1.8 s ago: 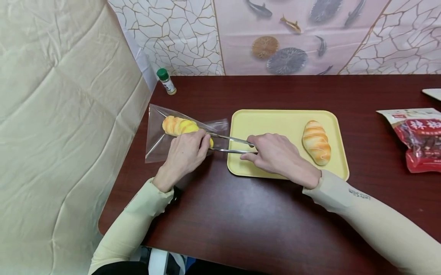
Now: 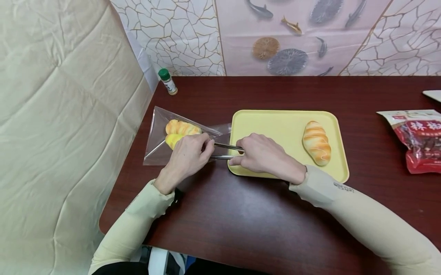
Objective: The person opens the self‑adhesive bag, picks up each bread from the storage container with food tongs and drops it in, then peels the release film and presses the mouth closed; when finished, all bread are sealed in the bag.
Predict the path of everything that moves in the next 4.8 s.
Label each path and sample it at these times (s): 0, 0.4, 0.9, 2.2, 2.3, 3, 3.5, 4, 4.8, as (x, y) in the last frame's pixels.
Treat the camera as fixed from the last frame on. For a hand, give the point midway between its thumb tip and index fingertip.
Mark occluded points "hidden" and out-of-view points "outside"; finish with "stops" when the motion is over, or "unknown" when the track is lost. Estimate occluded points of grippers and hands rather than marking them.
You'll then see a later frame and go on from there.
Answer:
metal food tongs: (220, 151) (230, 151) (223, 150) (260, 155) (269, 159) (341, 178) (356, 179) (352, 177) (343, 167)
large orange-striped bread roll: (317, 143) (317, 143) (317, 143) (317, 143) (317, 143) (317, 143) (317, 143) (317, 143) (306, 133)
right hand: (241, 162) (246, 162) (241, 159) (281, 169) (289, 173) (355, 197) (372, 201) (368, 195) (353, 183)

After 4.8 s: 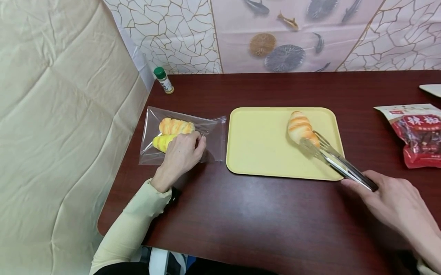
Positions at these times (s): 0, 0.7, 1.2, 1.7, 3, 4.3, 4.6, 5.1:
metal food tongs: (340, 163) (271, 155) (250, 149) (236, 147) (234, 146) (226, 142) (228, 142) (219, 140)
large orange-striped bread roll: (303, 131) (233, 140) (212, 136) (203, 131) (200, 135) (179, 129) (177, 129) (175, 131)
right hand: (350, 180) (293, 167) (270, 161) (256, 160) (258, 158) (246, 154) (248, 153) (240, 152)

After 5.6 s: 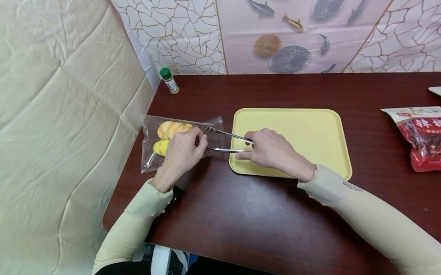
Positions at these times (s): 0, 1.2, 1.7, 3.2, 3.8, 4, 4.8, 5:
metal food tongs: (226, 142) (328, 143) (371, 141) (373, 154) (370, 151) stops
right hand: (248, 155) (340, 160) (379, 156) (380, 165) (345, 149) (310, 149) (220, 157) (217, 155)

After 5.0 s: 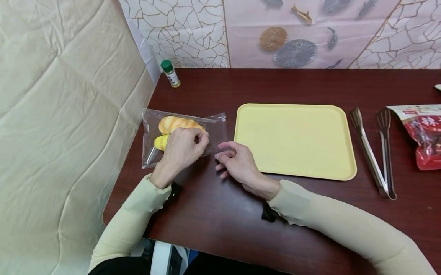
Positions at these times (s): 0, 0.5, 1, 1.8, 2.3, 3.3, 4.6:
clear self-adhesive plastic bag: (183, 136) (184, 136) (185, 136) (188, 138) (189, 138) (202, 128) (198, 136)
small orange-striped croissant: (163, 125) (163, 125) (163, 125) hidden hidden (193, 118) (187, 135)
yellow bread roll: (162, 142) (162, 142) (162, 142) (180, 148) (181, 147) (212, 138) (217, 145)
large orange-striped bread roll: (185, 125) (185, 125) (185, 125) (197, 136) (196, 135) (198, 133) (201, 142)
left hand: (206, 141) (205, 140) (208, 127) (215, 119) (214, 118) (171, 99) (160, 106)
right hand: (221, 152) (215, 147) (215, 147) (215, 150) (216, 149) (242, 128) (241, 116)

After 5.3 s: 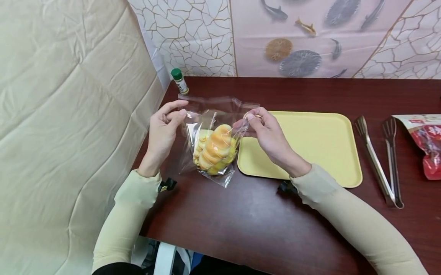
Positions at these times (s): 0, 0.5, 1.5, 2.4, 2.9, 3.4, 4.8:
small orange-striped croissant: (202, 145) (203, 148) (205, 152) stops
large orange-striped bread roll: (216, 147) (221, 151) (226, 152) (224, 157) (226, 156) stops
left hand: (191, 108) (194, 109) (209, 107) (215, 112) (220, 112) (222, 111) (214, 108)
right hand: (251, 117) (260, 120) (239, 111) (222, 111) (226, 107) (227, 109) (251, 107)

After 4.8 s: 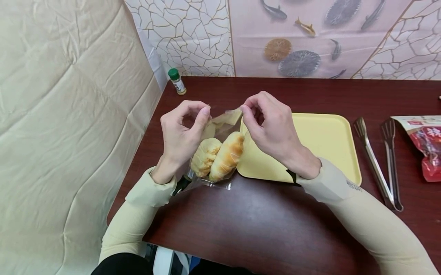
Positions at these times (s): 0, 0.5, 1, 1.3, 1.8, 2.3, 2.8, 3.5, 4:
clear self-adhesive plastic bag: (218, 146) (220, 144) (220, 146) (219, 146) (217, 145) (214, 143) (211, 143) (212, 138) (213, 137)
small orange-striped croissant: (205, 157) (205, 155) (205, 154) (205, 154) (202, 152) (200, 149) (196, 149) stops
large orange-striped bread roll: (227, 157) (226, 157) (225, 156) (224, 156) (220, 155) (217, 152) stops
thin clear release film strip: (232, 112) (251, 109) (276, 112) (287, 115) (295, 117) (299, 119) (295, 120) (311, 151) (307, 156)
left hand: (213, 110) (208, 107) (202, 104) (200, 103) (194, 101) (189, 100) (185, 101) (190, 101) (192, 102)
right hand: (251, 109) (277, 109) (307, 112) (325, 116) (340, 121) (348, 123) (349, 125) (339, 129) (336, 128)

